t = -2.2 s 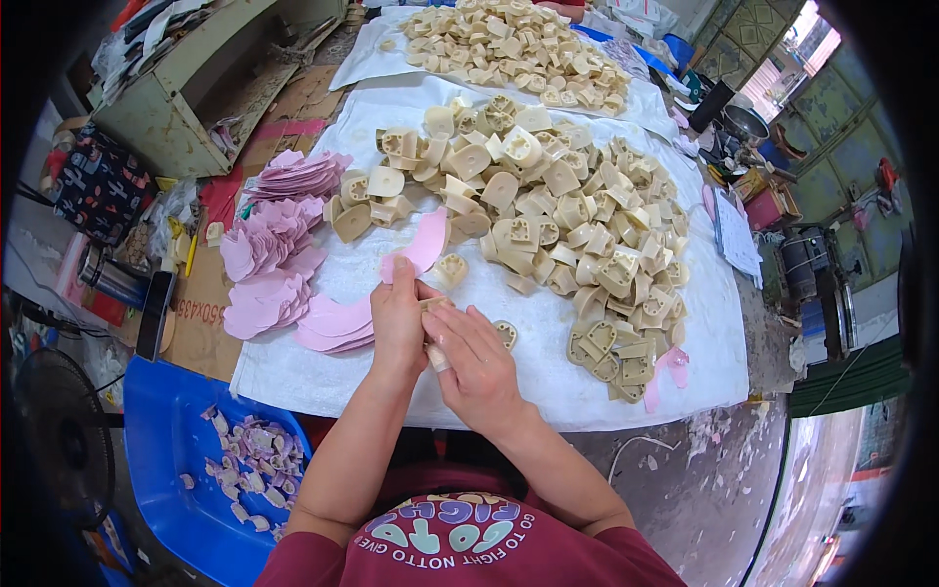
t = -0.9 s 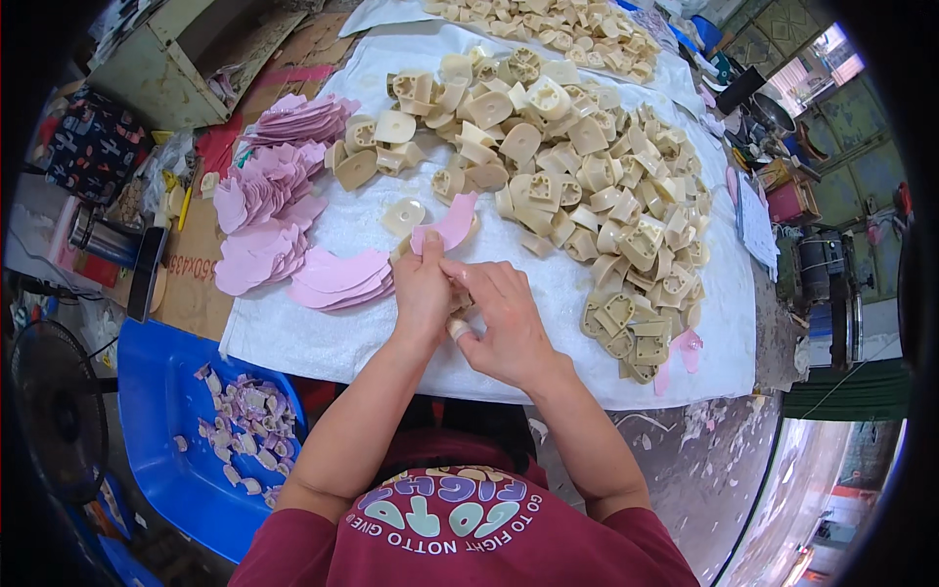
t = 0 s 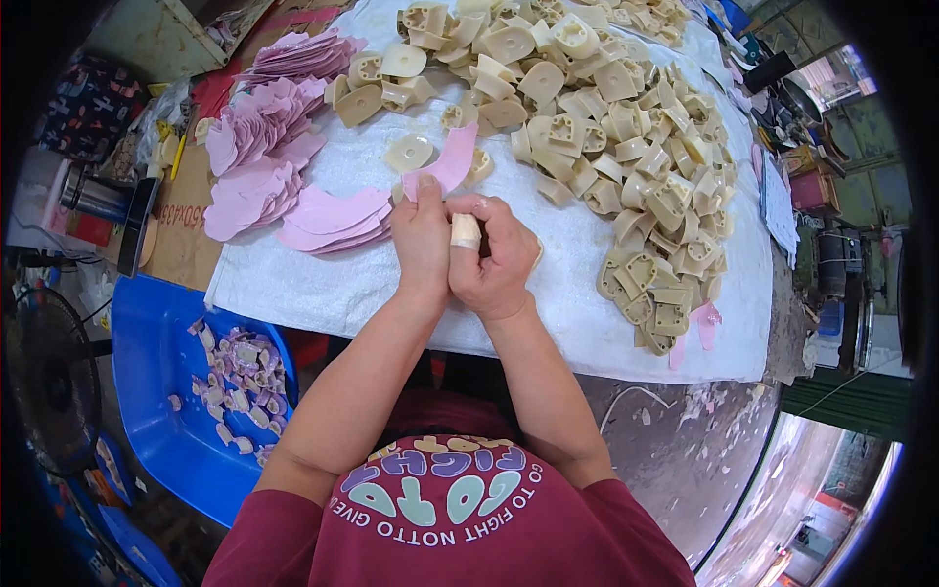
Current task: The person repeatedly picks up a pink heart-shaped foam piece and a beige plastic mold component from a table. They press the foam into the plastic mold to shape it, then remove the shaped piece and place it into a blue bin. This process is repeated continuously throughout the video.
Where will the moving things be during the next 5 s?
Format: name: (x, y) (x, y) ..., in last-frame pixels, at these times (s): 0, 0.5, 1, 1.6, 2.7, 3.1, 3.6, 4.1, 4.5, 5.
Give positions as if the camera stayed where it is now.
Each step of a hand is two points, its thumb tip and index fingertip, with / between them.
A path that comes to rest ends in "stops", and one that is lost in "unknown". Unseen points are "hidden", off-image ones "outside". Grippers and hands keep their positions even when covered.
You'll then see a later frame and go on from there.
pink curved foam piece: (449, 163) (455, 160) (462, 159) (440, 146) (406, 247) (422, 260) (414, 255) (443, 276) (431, 304) (432, 291)
beige plastic mold: hidden hidden hidden (466, 213) (465, 298) (452, 311) (453, 283) (458, 294) stops
left hand: (425, 177)/(452, 203) (439, 171)/(464, 182) (444, 175)/(460, 167) (414, 161)/(467, 187) (375, 228)/(412, 207) (381, 251)/(441, 229) (415, 259)/(436, 239) (421, 273)/(446, 272) (442, 286)/(450, 270) (424, 285)/(446, 269)
right hand: (463, 228)/(459, 206) (481, 206)/(477, 190) (492, 209)/(485, 191) (520, 243)/(539, 212) (472, 311)/(488, 259) (472, 320)/(474, 292) (476, 305)/(480, 272) (475, 309)/(477, 285) (482, 304)/(470, 280) (458, 304)/(462, 288)

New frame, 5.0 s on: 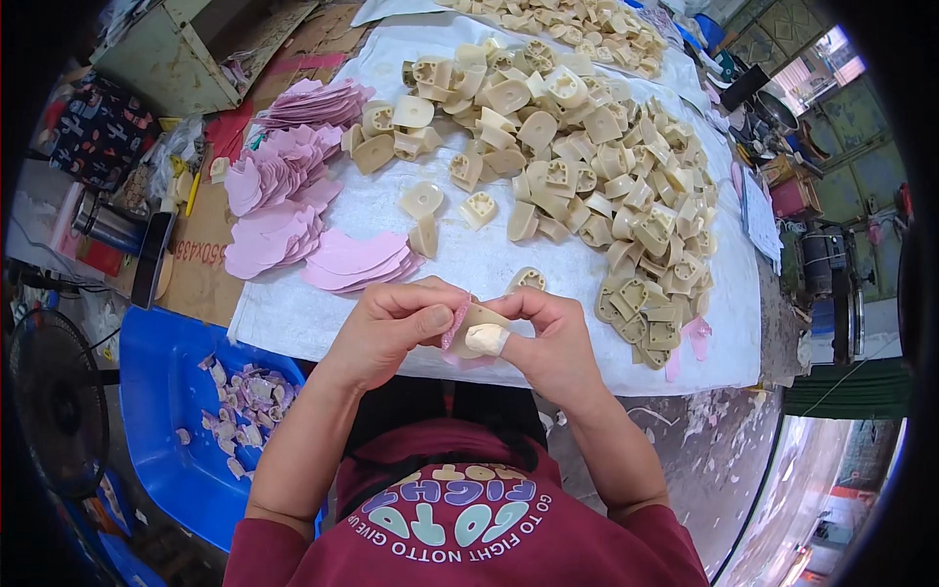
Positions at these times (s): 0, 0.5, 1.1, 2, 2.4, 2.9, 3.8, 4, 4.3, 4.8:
pink curved foam piece: (455, 323) (470, 319) (508, 338) (478, 316) (474, 339) (449, 324) (446, 270) (436, 297) (443, 302) (439, 326)
beige plastic mold: (481, 326) (478, 337) (486, 365) (480, 327) (474, 336) (457, 329) (440, 315) (435, 314) (448, 312) (445, 329)
left hand: (450, 318)/(467, 303) (463, 337)/(465, 330) (463, 384)/(471, 369) (468, 334)/(469, 322) (475, 331)/(466, 318) (458, 330)/(455, 319) (414, 267)/(415, 223) (415, 275)/(428, 229) (439, 304)/(437, 239) (454, 357)/(407, 230)
right hand: (478, 334)/(480, 320) (478, 350)/(485, 330) (542, 345)/(515, 335) (488, 343)/(494, 321) (493, 339)/(488, 316) (476, 328)/(474, 323) (450, 306)/(437, 260) (440, 310)/(423, 261) (439, 337)/(431, 277) (453, 336)/(426, 284)

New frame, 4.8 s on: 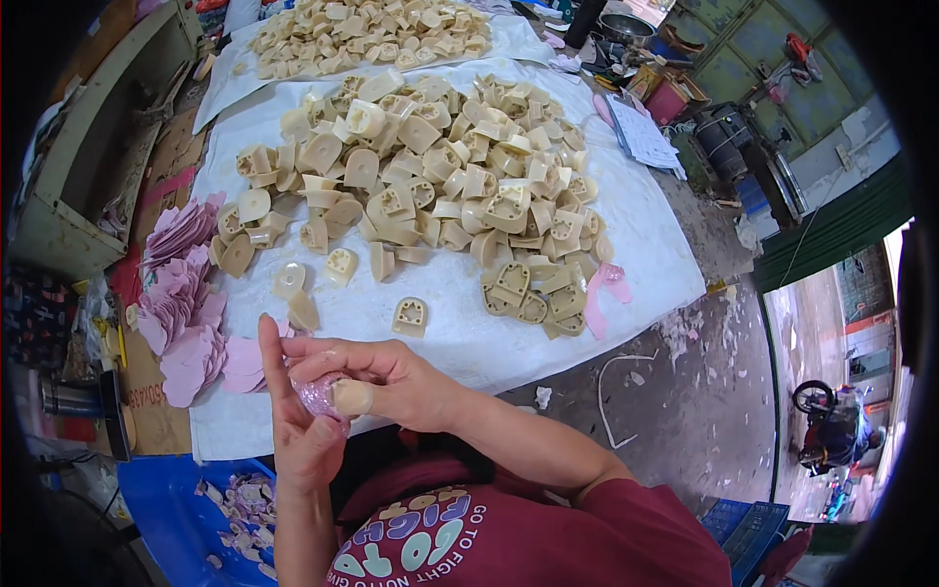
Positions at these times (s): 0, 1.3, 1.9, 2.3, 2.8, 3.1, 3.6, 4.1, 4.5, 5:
pink curved foam piece: (318, 396) (358, 399) (348, 346) (331, 338) (323, 335) (349, 357) (353, 395) hidden hidden hidden
beige plastic mold: (324, 396) (361, 381) (357, 360) (341, 351) (328, 348) (362, 359) (356, 388) hidden hidden hidden
pink curved foam piece: hidden hidden hidden hidden hidden hidden hidden (253, 350) (246, 356) (257, 326)
left hand: (332, 420)/(269, 322) (361, 396)/(337, 368) (370, 368)/(334, 359) (366, 351)/(324, 347) (324, 357)/(295, 314) (334, 369)/(325, 323) (314, 361)/(340, 337) (181, 463)/(208, 476) (221, 460)/(190, 443) (292, 391)/(256, 365)
right hand: (329, 402)/(294, 365) (369, 358)/(351, 354) (363, 330)/(341, 326) (353, 338)/(331, 312) (368, 345)/(352, 322) (373, 344)/(368, 369) (354, 359)/(359, 401) (335, 378)/(332, 389) (276, 349)/(269, 342) (293, 331)/(285, 316)

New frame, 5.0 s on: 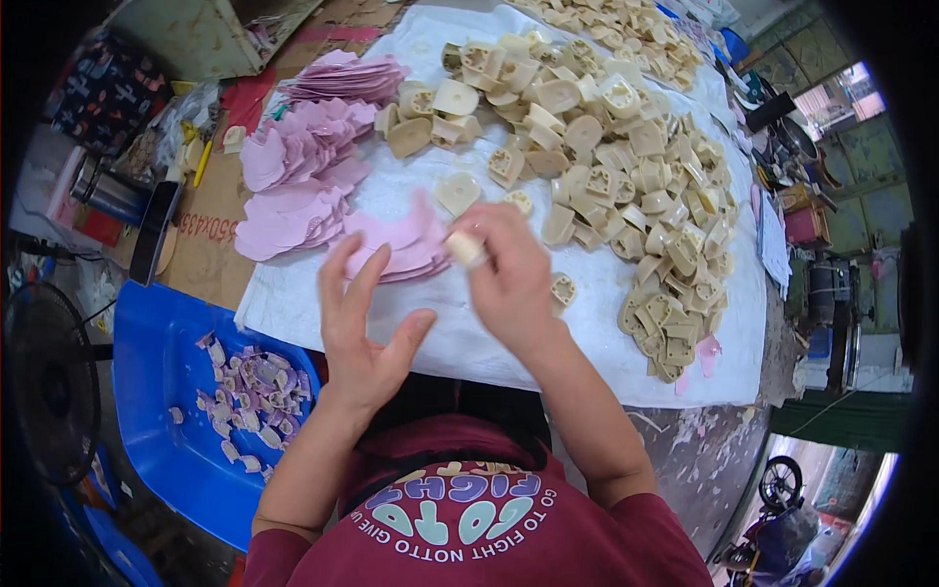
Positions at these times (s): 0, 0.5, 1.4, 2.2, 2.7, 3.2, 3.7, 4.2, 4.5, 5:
beige plastic mold: (560, 291) (572, 290) (508, 335) (507, 317) (502, 324) (489, 334) (509, 324) (470, 318) (513, 364) (500, 317)
pink curved foam piece: (425, 220) (486, 266) (485, 289) (476, 294) (474, 320) (473, 340) (493, 310) (508, 306) (538, 337) hidden
left hand: (420, 307)/(391, 260) (451, 244)/(476, 238) (470, 289)/(500, 264) (470, 302)/(486, 286) (490, 330)/(487, 321) (486, 316)/(501, 281) (487, 314)/(497, 306) (465, 346)/(463, 328) (484, 381)/(501, 371) (480, 340)/(495, 326)
right hand: (458, 246)/(460, 228) (574, 310)/(587, 273) (520, 347)/(533, 316) (528, 343)/(533, 307) (518, 338)/(516, 318) (503, 350)/(502, 325) (494, 336)/(502, 322) (503, 368)/(576, 263) (572, 346)/(542, 320) (513, 342)/(511, 307)

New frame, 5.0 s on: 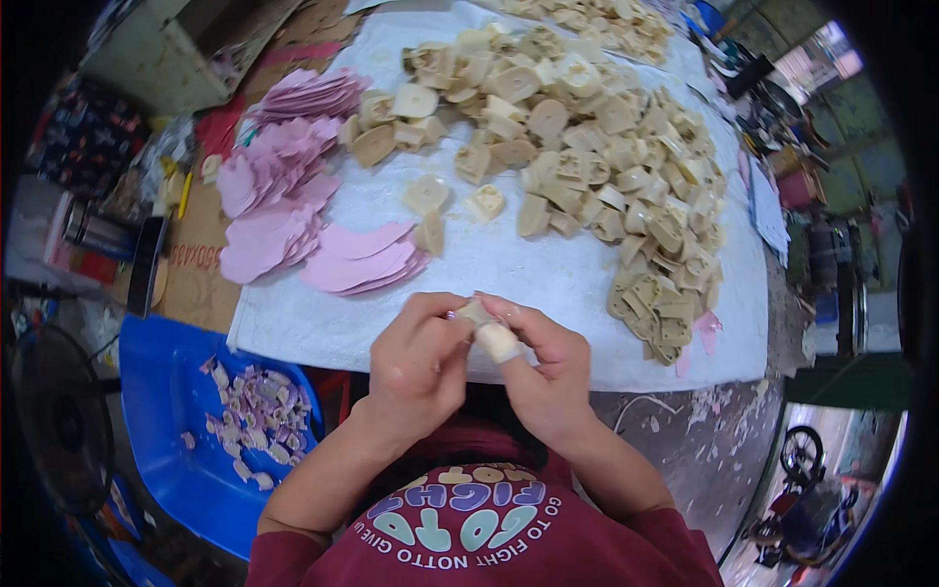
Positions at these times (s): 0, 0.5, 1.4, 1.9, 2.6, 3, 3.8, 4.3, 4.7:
beige plastic mold: (474, 314) (451, 296) hidden hidden (410, 283) (437, 297) (485, 321) (486, 310) (480, 289)
pink curved foam piece: hidden hidden hidden hidden hidden hidden (481, 333) (485, 290) (473, 268)
left hand: (458, 339)/(469, 323) (443, 298)/(436, 284) (379, 260)/(426, 252) (399, 266)/(389, 218) (425, 284)/(419, 220) (423, 348)/(385, 232) (453, 340)/(479, 287) (492, 330)/(472, 290) (496, 304)/(459, 280)
right hand: (490, 338)/(486, 302) (469, 317)/(468, 315) (439, 313)/(437, 296) (388, 282)/(373, 247) (409, 314)/(401, 271) (414, 321)/(396, 299) (502, 310)/(484, 291) (520, 287)/(497, 272) (507, 275)/(486, 254)

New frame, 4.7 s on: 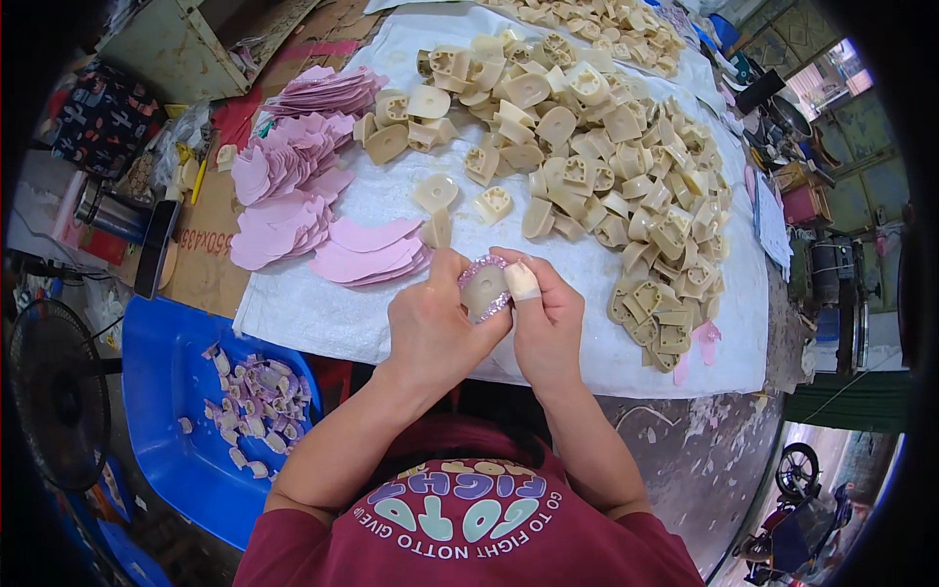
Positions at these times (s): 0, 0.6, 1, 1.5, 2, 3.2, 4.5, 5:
beige plastic mold: (484, 289) (479, 286) (488, 351) hidden hidden hidden hidden hidden
pink curved foam piece: (478, 269) (478, 271) (490, 371) (204, 349) hidden hidden hidden hidden
beige plastic mold: (436, 229) (436, 229) (436, 229) (436, 233) hidden (468, 284) (457, 333) (460, 322)
pink curved foam piece: (371, 236) (371, 236) (371, 236) (371, 236) (371, 236) (438, 239) (421, 290) (416, 292)
left hand: (499, 305)/(465, 280) (478, 305)/(461, 242) (475, 303)/(495, 297) (216, 355)/(222, 357) (385, 305)/(366, 265) (424, 305)/(402, 269) (407, 299)/(447, 258) (423, 301)/(455, 272)
right hand: (511, 277)/(491, 256) (497, 299)/(471, 305) (500, 320)/(474, 343) (430, 258)/(431, 226) (493, 250)/(486, 205) (485, 270)/(472, 243) (470, 343)/(473, 314) (482, 338)/(481, 307)

